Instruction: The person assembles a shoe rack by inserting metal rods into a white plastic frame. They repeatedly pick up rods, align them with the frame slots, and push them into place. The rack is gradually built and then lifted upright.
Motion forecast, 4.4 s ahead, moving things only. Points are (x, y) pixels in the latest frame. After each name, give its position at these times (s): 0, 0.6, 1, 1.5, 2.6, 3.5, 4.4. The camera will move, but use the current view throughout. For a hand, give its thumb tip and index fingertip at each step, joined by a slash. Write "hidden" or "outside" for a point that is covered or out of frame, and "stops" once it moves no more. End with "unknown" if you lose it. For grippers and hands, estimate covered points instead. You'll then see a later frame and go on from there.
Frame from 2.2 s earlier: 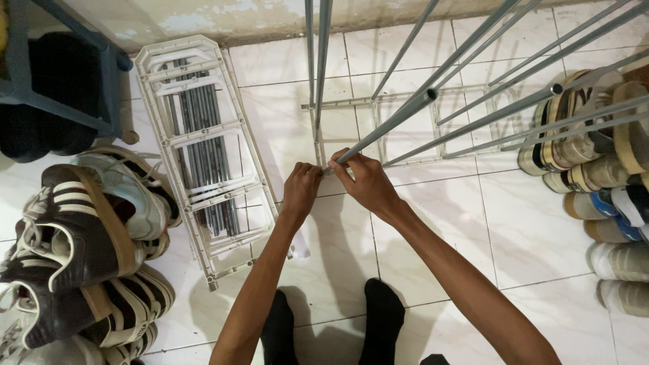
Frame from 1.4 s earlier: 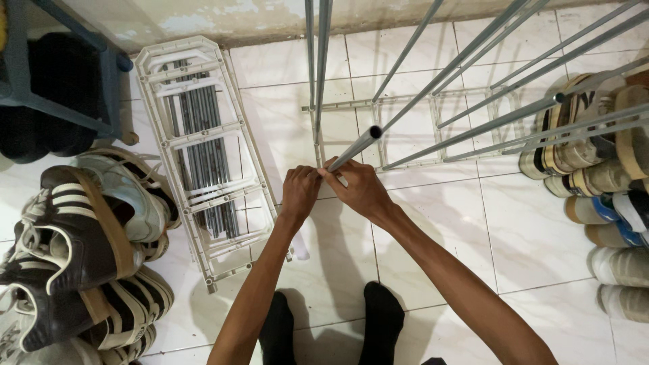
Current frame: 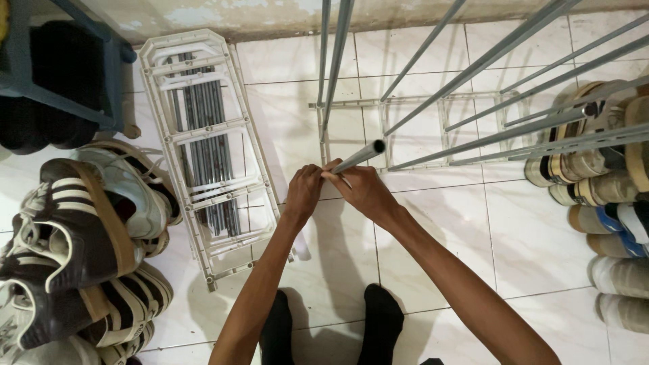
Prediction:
grey metal rod: (355, 159) (353, 138) (361, 142) (345, 138) (347, 131) (344, 144) (341, 153)
right hand: (328, 178)/(327, 171) (328, 169)/(327, 162) (326, 168)/(331, 164) (322, 168)/(318, 151) (324, 161)/(327, 153) (325, 166)/(319, 159) (322, 169)/(325, 162)

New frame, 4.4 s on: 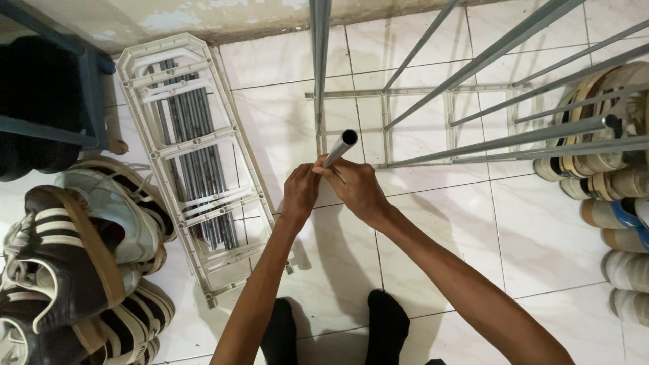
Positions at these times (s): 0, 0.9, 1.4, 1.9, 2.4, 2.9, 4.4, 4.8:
grey metal rod: (338, 151) (324, 152) (326, 152) (329, 145) (321, 136) (316, 131) (301, 107) (320, 97)
white rack frame with metal rods: (426, 118) (427, 115) (427, 116) (430, 120) (434, 117) (432, 120) (435, 130) (455, 133)
left hand: (320, 171)/(319, 165) (322, 170)/(317, 164) (323, 173)/(321, 159) (324, 172)/(321, 162) (325, 171)/(322, 164) (324, 175)/(324, 166) (345, 149)/(339, 136) (340, 73)/(325, 56)
right hand: (318, 172)/(320, 164) (323, 169)/(319, 158) (324, 170)/(324, 161) (326, 168)/(326, 162) (332, 168)/(332, 156) (367, 181)/(370, 185) (417, 172)/(422, 177) (426, 174)/(430, 178)

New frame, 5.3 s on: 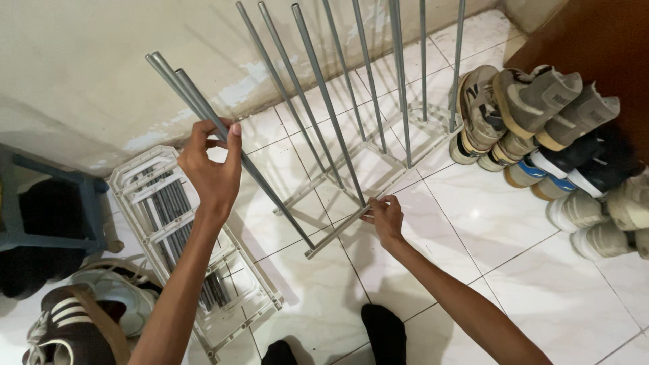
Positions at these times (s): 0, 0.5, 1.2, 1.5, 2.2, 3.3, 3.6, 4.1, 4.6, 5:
grey metal rod: (248, 162) (259, 182) (275, 208) (275, 211) (287, 211) (305, 242) (319, 250) (333, 257) (350, 243) (339, 241)
white rack frame with metal rods: (360, 162) (359, 156) (364, 158) (368, 158) (382, 163) (379, 164) (383, 159) (377, 156) (370, 141) (360, 139)
left hand: (235, 124)/(227, 127) (252, 142)/(246, 142) (259, 159)/(253, 162) (243, 147)/(244, 159) (250, 148)/(251, 163) (258, 197)/(254, 210) (267, 215)/(262, 229) (275, 236)/(271, 255) (287, 249)/(296, 263) (272, 242)/(284, 264)
right hand: (372, 198)/(377, 202) (375, 204)/(381, 205) (396, 211)/(400, 210) (401, 213)/(406, 214) (417, 214)/(424, 216) (435, 210)/(442, 208) (445, 198)/(451, 194) (441, 179)/(450, 174) (433, 145)/(442, 137) (425, 160)/(435, 137)

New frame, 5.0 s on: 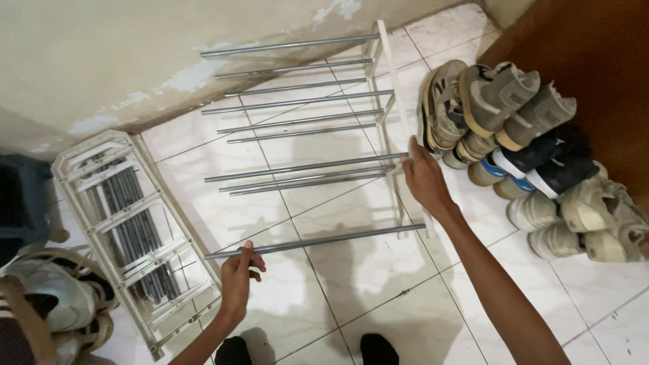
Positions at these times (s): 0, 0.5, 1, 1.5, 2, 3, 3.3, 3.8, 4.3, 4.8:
grey metal rod: (316, 241) (315, 244) (315, 244) (323, 240) (330, 241) (350, 252) stops
white plastic side frame: (134, 229) (134, 229) (134, 229) (134, 229) (134, 229) (134, 229) (134, 229) (86, 258) (73, 261) (75, 242)
left hand: (247, 243)/(260, 266) (293, 243)/(290, 243) (321, 184)/(325, 169) (302, 184)/(320, 163) (310, 178)/(323, 162) (159, 238)/(154, 225) (124, 295)/(113, 276) (123, 317)/(92, 303) (95, 324)/(67, 308) (128, 289)/(101, 273)
right hand: (404, 159)/(414, 137) (394, 187)/(409, 156) (421, 194)/(410, 152) (414, 182)/(419, 152) (435, 175)/(422, 146) (216, 217)/(209, 204) (167, 254)/(162, 244) (179, 268)/(189, 248) (186, 262)/(194, 249) (172, 257)/(181, 249)

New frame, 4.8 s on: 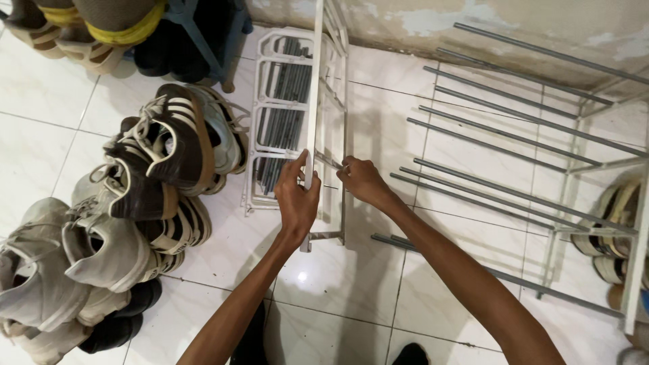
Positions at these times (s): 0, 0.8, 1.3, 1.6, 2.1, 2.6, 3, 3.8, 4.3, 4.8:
grey metal rod: (503, 276) (503, 276) (499, 271) (500, 280) (497, 276) (503, 280) (507, 276) (486, 265) stops
white rack frame with metal rods: (548, 172) (548, 172) (548, 168) (544, 173) (540, 166) (541, 168) (544, 163) (523, 169) (517, 174) (519, 168)
white plastic side frame: (324, 117) (371, 126) (373, 125) (375, 122) (377, 119) (378, 120) (379, 121) (374, 131) stops
left hand: (313, 176)/(305, 151) (375, 180)/(369, 155) (379, 183)/(374, 158) (384, 184)/(378, 158) (390, 182)/(380, 160) (396, 184)/(385, 162) (399, 184)/(383, 170) (377, 195)/(380, 192) (374, 193)/(375, 202) (380, 204)/(369, 191)
right hand: (338, 172)/(343, 170) (385, 207)/(387, 214) (391, 234)/(403, 250) (385, 245)/(393, 260) (387, 245)/(391, 251) (389, 252)/(389, 252) (392, 250)/(394, 254) (381, 243)/(383, 241) (376, 240)/(379, 236) (380, 241)/(384, 238)

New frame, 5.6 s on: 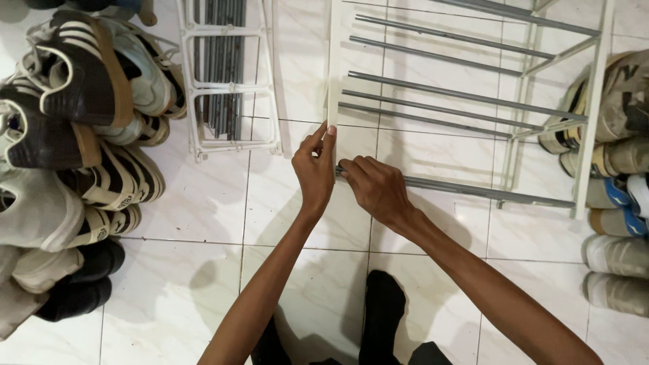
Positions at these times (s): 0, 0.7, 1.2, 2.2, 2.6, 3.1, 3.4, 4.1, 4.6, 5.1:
white rack frame with metal rods: (492, 86) (489, 94) (483, 94) (475, 102) stops
white plastic side frame: (336, 61) (340, 75) (337, 74) (333, 92) (335, 95) stops
left hand: (332, 129)/(328, 121) (329, 132)/(334, 133) (325, 131)/(329, 160) (323, 182)/(323, 162) (322, 180)/(323, 165) (324, 179)/(326, 165) (323, 179)/(327, 166) (325, 180)/(330, 169) (324, 179)/(327, 166) (324, 177)/(326, 166)
right hand: (344, 176)/(344, 167) (341, 180)/(347, 179) (336, 179)/(345, 179) (333, 191)/(333, 171) (342, 184)/(336, 179) (336, 184)/(337, 183) (335, 184)/(335, 177) (332, 184)/(341, 181) (344, 183)/(343, 180) (343, 181)/(339, 179)

